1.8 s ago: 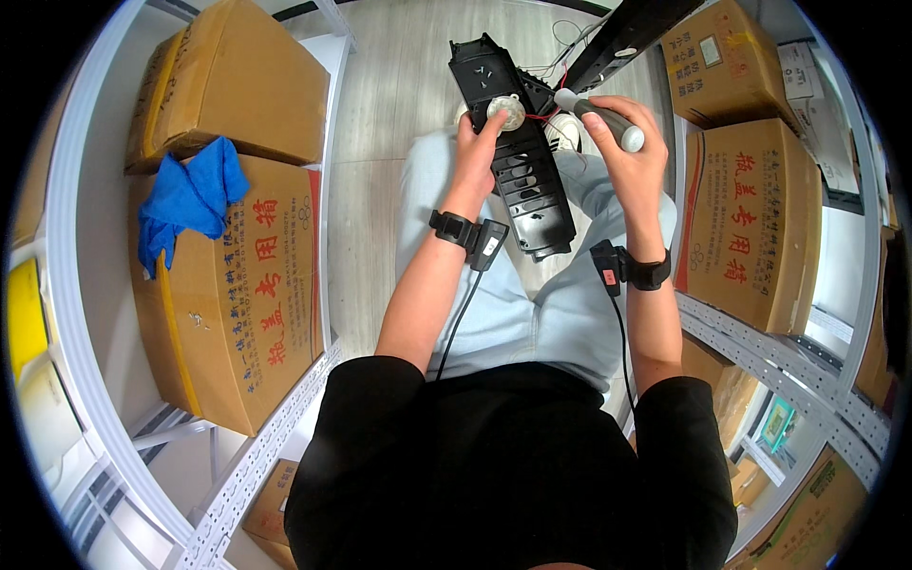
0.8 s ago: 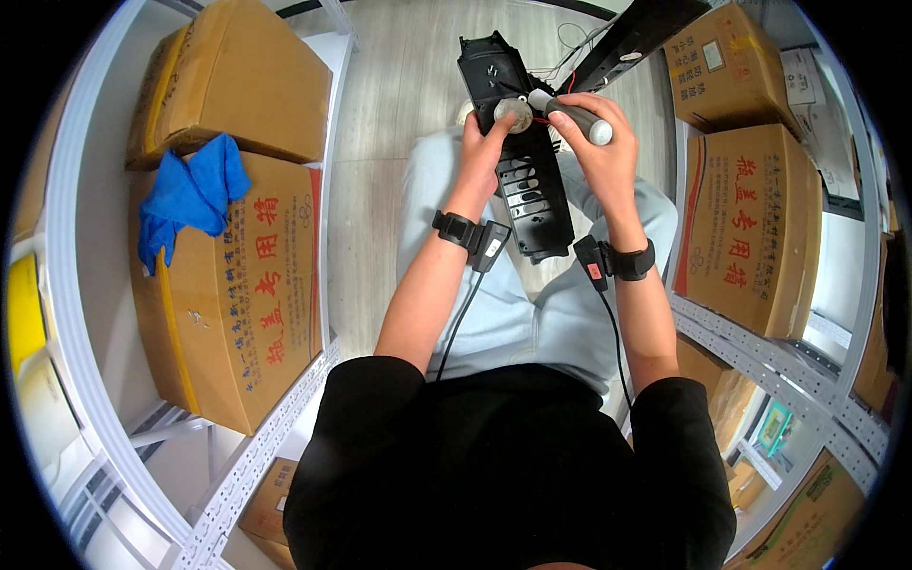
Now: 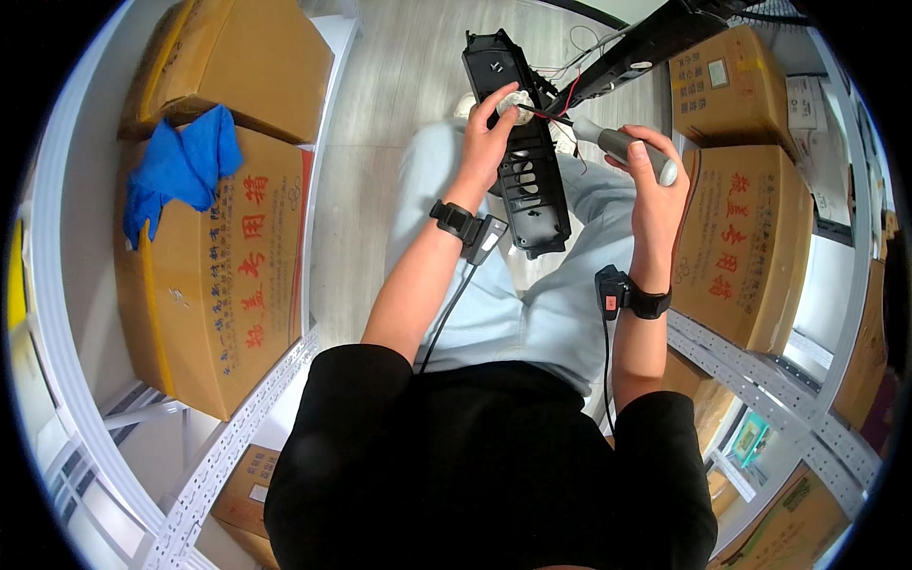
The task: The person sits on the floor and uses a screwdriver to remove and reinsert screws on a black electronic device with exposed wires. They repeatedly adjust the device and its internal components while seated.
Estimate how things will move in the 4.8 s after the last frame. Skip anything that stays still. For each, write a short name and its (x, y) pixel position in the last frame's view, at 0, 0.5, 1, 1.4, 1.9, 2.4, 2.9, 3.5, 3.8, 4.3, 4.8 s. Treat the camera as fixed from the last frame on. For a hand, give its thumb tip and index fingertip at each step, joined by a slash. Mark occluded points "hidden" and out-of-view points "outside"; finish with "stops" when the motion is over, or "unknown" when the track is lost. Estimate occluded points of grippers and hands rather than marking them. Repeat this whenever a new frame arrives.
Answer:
gray-handled screwdriver: (604, 138) (601, 136) (604, 135) (604, 138) (609, 140) (608, 143) (614, 143) (629, 127) (616, 118) (599, 97) (592, 90)
left hand: (516, 111)/(513, 88) (515, 111)/(522, 103) (518, 109)/(523, 103) (514, 106)/(522, 105) (515, 105)/(522, 105) (514, 105)/(523, 104) (509, 104)/(520, 101) (524, 109)/(510, 84) (525, 111)/(513, 95) stops
right hand: (633, 139)/(625, 128) (625, 138)/(623, 129) (628, 137)/(625, 128) (629, 140)/(626, 131) (633, 141)/(630, 132) (631, 144)/(629, 136) (635, 147)/(645, 143) (646, 138)/(663, 130) (626, 128)/(646, 117) (603, 95)/(628, 74) (600, 86)/(622, 54)

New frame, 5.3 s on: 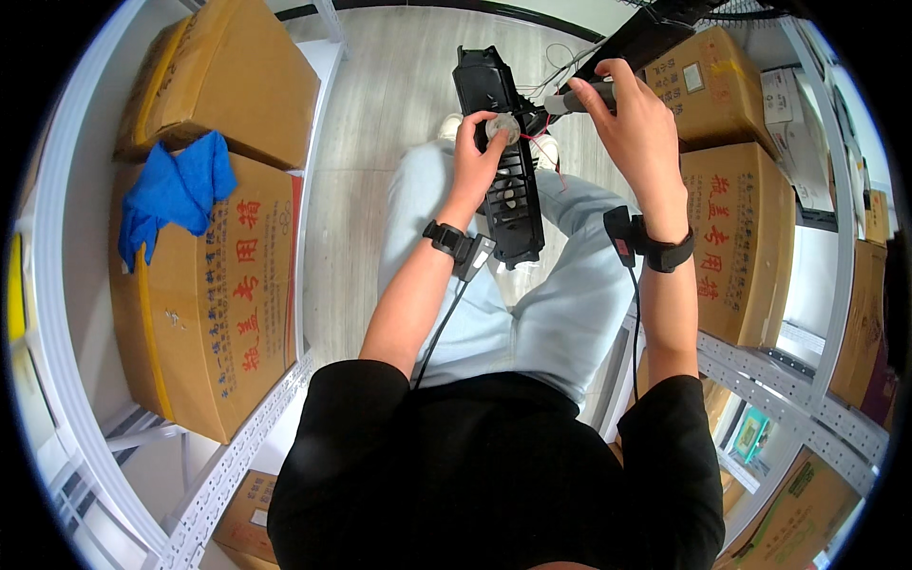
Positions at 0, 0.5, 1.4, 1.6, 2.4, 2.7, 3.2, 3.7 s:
gray-handled screwdriver: (570, 101) (571, 102) (574, 97) (571, 100) (554, 69) (558, 78) (562, 88) (566, 91)
right hand: (580, 93)/(602, 66) (575, 99)/(586, 65) (582, 88)/(596, 62) (576, 94)/(589, 67) (546, 65)/(545, 32) (557, 77)/(553, 38) (560, 86)/(564, 52) (562, 85)/(566, 54)

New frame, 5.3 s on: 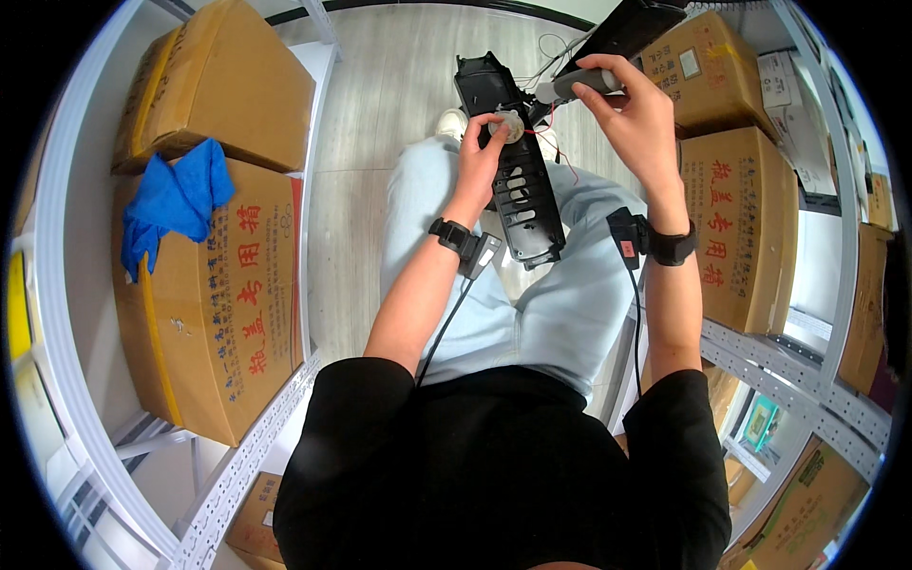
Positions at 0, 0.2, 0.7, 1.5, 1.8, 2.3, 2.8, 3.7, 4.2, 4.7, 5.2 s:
gray-handled screwdriver: (563, 87) (555, 81) (551, 79) (580, 107) (582, 107) (583, 108) (585, 112) (562, 129) (553, 131) (538, 126) (535, 119)
left hand: (506, 128)/(502, 123) (507, 128)/(503, 122) (508, 128)/(505, 123) (497, 121)/(500, 116) (500, 124)/(503, 120) (505, 127)/(505, 122) (501, 125)/(502, 121) (517, 142)/(502, 113) stops
right hand: (583, 85)/(587, 62) (569, 83)/(574, 61) (565, 77)/(573, 56) (603, 106)/(613, 85) (605, 106)/(615, 84) (607, 106)/(616, 84) (611, 111)/(620, 89) (586, 136)/(585, 106) (574, 136)/(573, 108) (542, 126)/(546, 88) (548, 118)/(551, 83)

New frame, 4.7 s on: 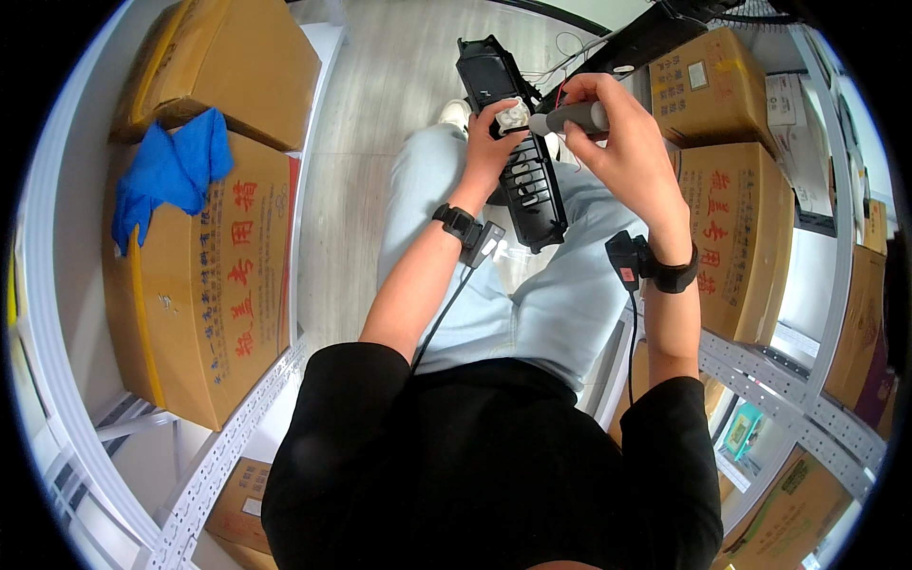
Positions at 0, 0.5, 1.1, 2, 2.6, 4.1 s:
left hand: (523, 135)/(514, 107) (522, 132)/(512, 105) (523, 132)/(512, 104) (521, 132)/(511, 103) (522, 131)/(511, 103) (523, 132)/(479, 81)
right hand: (561, 120)/(568, 84) (566, 113)/(572, 79) (583, 114)/(581, 84) (581, 109)/(599, 92) (579, 112)/(590, 93) (575, 125)/(572, 93)

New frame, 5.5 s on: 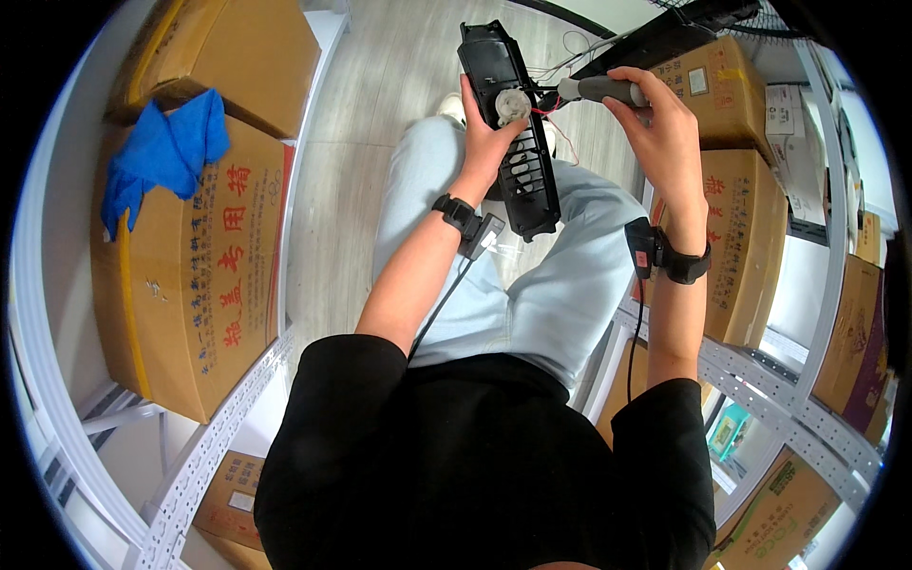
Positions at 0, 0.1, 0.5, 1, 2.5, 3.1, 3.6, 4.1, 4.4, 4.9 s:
black slotted plastic panel: (512, 131) (512, 130) (512, 132) (510, 132) (470, 104) (467, 93) (469, 93) (467, 92) stops
gray-handled screwdriver: (587, 88) (588, 89) (588, 90) (583, 88) (530, 96) (564, 113) (569, 130) (537, 114) (569, 123) (601, 146)
black push-button switch block with wires: hidden hidden hidden hidden (516, 72) (517, 74) (539, 91) (530, 91) (532, 95) (551, 130)
left hand: (524, 124)/(464, 76) (524, 123)/(465, 76) (525, 124)/(466, 76) (523, 124)/(464, 78) (463, 90)/(445, 75) (455, 99)/(446, 72) (456, 99)/(447, 73) (456, 93)/(446, 72) (452, 85)/(448, 70) (454, 80)/(452, 67)
right hand: (611, 98)/(616, 74) (611, 99)/(616, 74) (611, 100)/(616, 75) (603, 94)/(611, 71) (516, 101)/(530, 81) (521, 82)/(526, 79) (525, 115)/(530, 116) (526, 116)/(529, 100) (539, 123)/(542, 97) (570, 139)/(565, 123)

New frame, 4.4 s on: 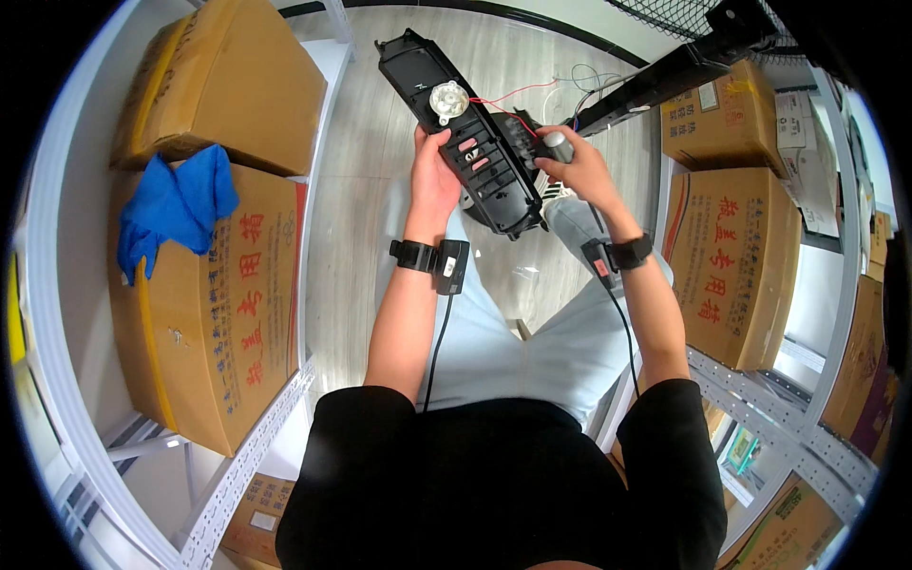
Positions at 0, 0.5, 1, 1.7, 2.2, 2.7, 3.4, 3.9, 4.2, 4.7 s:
gray-handled screwdriver: (569, 161) (600, 189) (559, 187) (534, 198) (533, 202) (538, 201) (623, 196) (568, 197) (556, 193) (540, 199)
black push-button switch block with wires: (529, 135) (547, 177) (503, 158) (501, 158) (497, 161) (500, 163) (583, 136) (510, 166) stops
left hand: (445, 132)/(442, 115) (447, 127)/(445, 111) (466, 128)/(457, 105) (497, 143)/(470, 107) (497, 142)/(488, 119) (494, 139)/(493, 121) (481, 128)/(478, 114) (469, 120)/(479, 110) (472, 124)/(480, 112) (499, 144)/(493, 120)
right hand: (538, 164)/(540, 135) (567, 185)/(562, 165) (528, 185)/(530, 154) (527, 202)/(518, 164) (525, 204)/(517, 168) (532, 204)/(520, 167) (585, 175)/(597, 156) (531, 193)/(536, 168) (533, 191)/(537, 163) (533, 205)/(527, 168)

